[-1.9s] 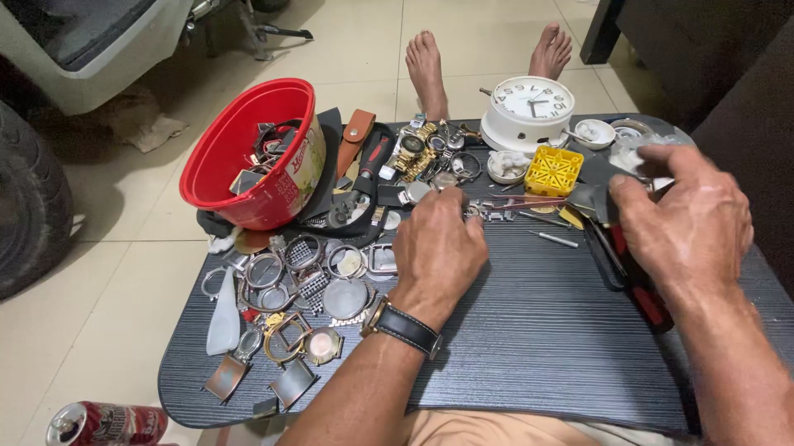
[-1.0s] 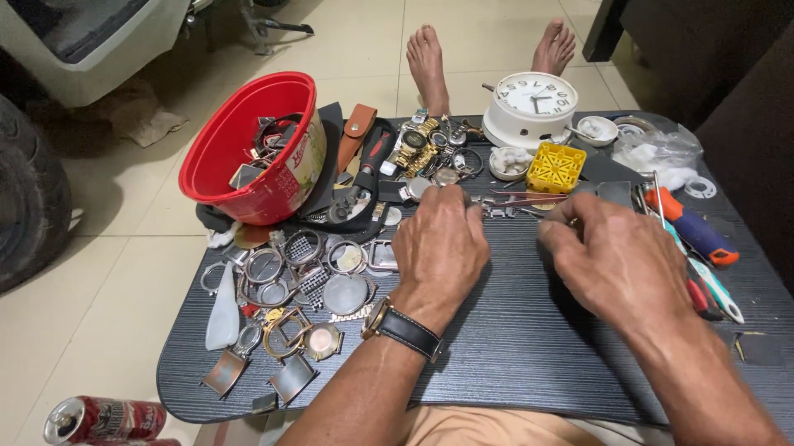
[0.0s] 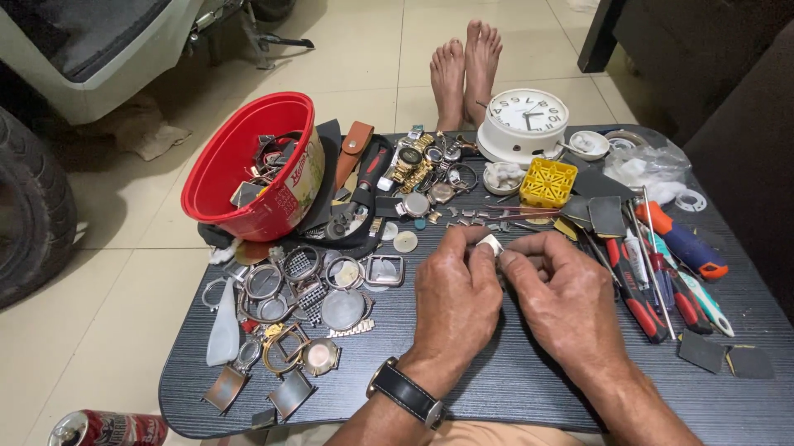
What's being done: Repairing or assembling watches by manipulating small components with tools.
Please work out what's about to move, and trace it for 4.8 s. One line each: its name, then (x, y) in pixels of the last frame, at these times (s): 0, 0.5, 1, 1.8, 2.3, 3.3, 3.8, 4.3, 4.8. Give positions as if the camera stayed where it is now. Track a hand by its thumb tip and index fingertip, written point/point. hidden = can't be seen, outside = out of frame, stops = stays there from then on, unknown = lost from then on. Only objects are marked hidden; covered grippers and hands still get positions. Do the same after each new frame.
small silver metal watch clasp: (491, 245) (488, 245) (492, 245) (464, 229) (488, 242) (488, 248) (487, 242) stops
left hand: (484, 253)/(486, 238) (483, 254)/(488, 239) (483, 251)/(487, 240) (452, 236)/(460, 220) (480, 248)/(483, 232) (480, 251)/(484, 240) (477, 248)/(484, 233) (476, 247)/(483, 231) (482, 251)/(484, 233)
right hand: (509, 262)/(509, 262) (498, 268)/(500, 268) (508, 271)/(509, 270) (497, 249)/(496, 232) (509, 263)/(509, 263) (507, 268)/(509, 272) (510, 273)/(508, 265) (508, 267)/(509, 262) (511, 266)/(507, 266)

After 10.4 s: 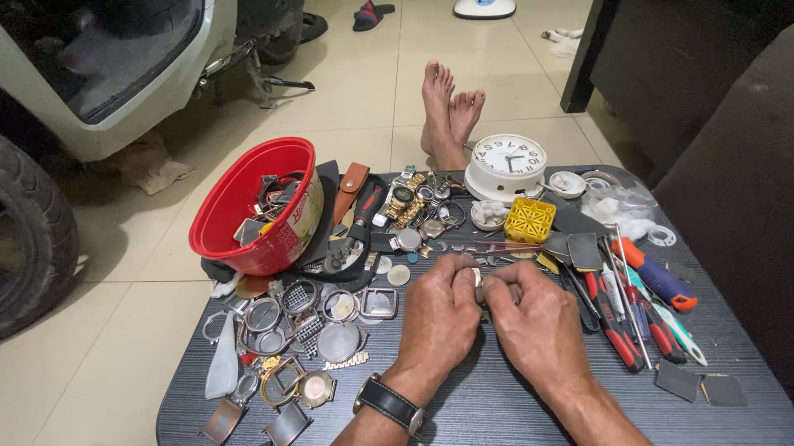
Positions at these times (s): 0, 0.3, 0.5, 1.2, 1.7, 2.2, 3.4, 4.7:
left hand: (468, 276)/(476, 267) (465, 274)/(475, 268) (467, 275)/(474, 268) (464, 275)/(476, 268) (463, 274)/(475, 267) (464, 275)/(474, 268) (465, 274)/(475, 267) (455, 265)/(473, 258)
right hand: (493, 288)/(490, 294) (488, 291)/(488, 296) (491, 288)/(490, 291) (492, 293)/(491, 296) (490, 290)/(489, 297) (493, 295)/(492, 300) (489, 296)/(491, 300) (484, 284)/(481, 280)

